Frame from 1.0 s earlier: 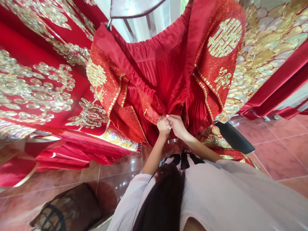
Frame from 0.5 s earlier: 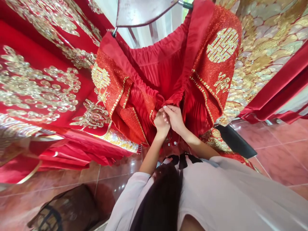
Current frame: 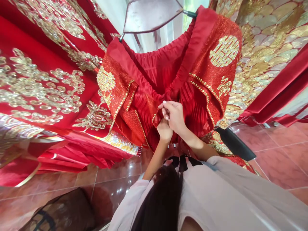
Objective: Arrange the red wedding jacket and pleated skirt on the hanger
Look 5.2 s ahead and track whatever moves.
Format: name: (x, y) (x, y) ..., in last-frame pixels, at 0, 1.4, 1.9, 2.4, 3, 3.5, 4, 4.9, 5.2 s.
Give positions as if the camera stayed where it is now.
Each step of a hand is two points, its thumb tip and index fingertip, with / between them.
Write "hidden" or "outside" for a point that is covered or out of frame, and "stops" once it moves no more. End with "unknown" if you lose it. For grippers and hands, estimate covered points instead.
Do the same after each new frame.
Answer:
red pleated skirt: (166, 91) (161, 99) (164, 101) (166, 103) stops
right hand: (162, 101)/(159, 110) (165, 107)/(169, 112) (170, 117)/(168, 120) (165, 122)/(166, 122) (165, 123)/(166, 123) (163, 123)/(164, 124) (162, 122)/(165, 123) (164, 123)/(167, 123) (165, 123)/(169, 122)

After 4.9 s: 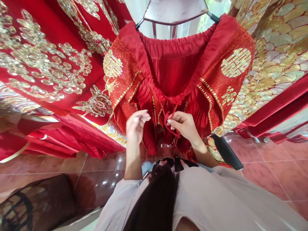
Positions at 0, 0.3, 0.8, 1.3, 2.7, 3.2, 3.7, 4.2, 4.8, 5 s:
red pleated skirt: (172, 101) (172, 101) (172, 101) (172, 97) (171, 95) (170, 98) (171, 98) stops
left hand: (136, 116)/(143, 112) (163, 114)/(166, 116) (161, 112)/(163, 111) (118, 62)/(118, 74) (161, 33)/(136, 32) (145, 40)/(146, 46) (177, 41)/(169, 51) (168, 51)/(164, 53) (174, 45)/(161, 54) (159, 42)/(151, 48)
right hand: (167, 120)/(169, 121) (168, 121)/(171, 121) (169, 117)/(170, 120) (220, 71)/(217, 77) (214, 39)/(222, 37) (189, 60)/(185, 63) (176, 45)/(167, 46) (182, 50)/(181, 55) (187, 50)/(195, 52) (200, 56)/(204, 57)

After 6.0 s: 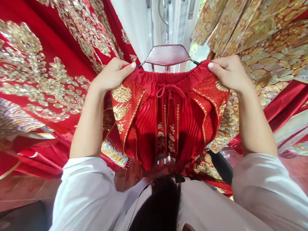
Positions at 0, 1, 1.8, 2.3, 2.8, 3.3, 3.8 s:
red pleated skirt: (167, 116) (168, 113) (167, 116) (168, 110) (170, 106) stops
red gold-embroidered wedding jacket: (208, 170) (208, 170) (208, 170) (208, 170) (208, 170) (221, 186) (217, 186)
left hand: (135, 62)/(123, 79) (146, 87)/(131, 71) (147, 111)/(143, 109) unknown
right hand: (210, 65)/(220, 75) (201, 70)/(206, 78) (202, 73)/(205, 80) unknown

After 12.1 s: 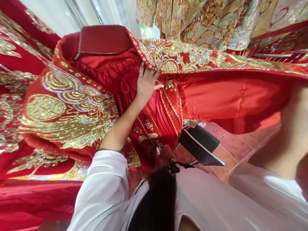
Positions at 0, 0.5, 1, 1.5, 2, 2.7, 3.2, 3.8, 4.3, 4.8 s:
red gold-embroidered wedding jacket: (125, 96) (132, 100) (132, 106) (135, 107) (133, 99) (137, 102) (137, 105) (135, 98) stops
dark red hanger with metal hook: (105, 40) (105, 40) (104, 43) (108, 43) (109, 42) (109, 41) (109, 42) (111, 43) (108, 41) (108, 41)
left hand: (166, 82)/(159, 70) (140, 133)/(145, 129) (71, 54)/(69, 74) (56, 59)/(83, 78) (64, 47)/(82, 58) (75, 42)/(84, 62) (71, 51)/(70, 74) (48, 36)/(65, 70) (132, 127)/(123, 125) (150, 140)/(151, 135)

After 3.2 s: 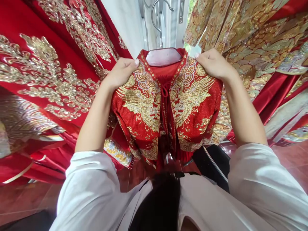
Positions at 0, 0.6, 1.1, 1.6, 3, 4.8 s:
red gold-embroidered wedding jacket: (166, 106) (167, 100) (167, 100) (168, 99) (164, 106) (163, 100)
left hand: (143, 61)/(134, 74) (135, 52)/(131, 72) (156, 123)/(150, 119) (167, 139)/(170, 135) (167, 151)/(164, 148) (166, 149)/(165, 149)
right hand: (193, 56)/(206, 64) (198, 45)/(206, 60) (179, 114)/(182, 107) (170, 120)/(166, 118) (174, 152)/(177, 150) (168, 149)/(169, 153)

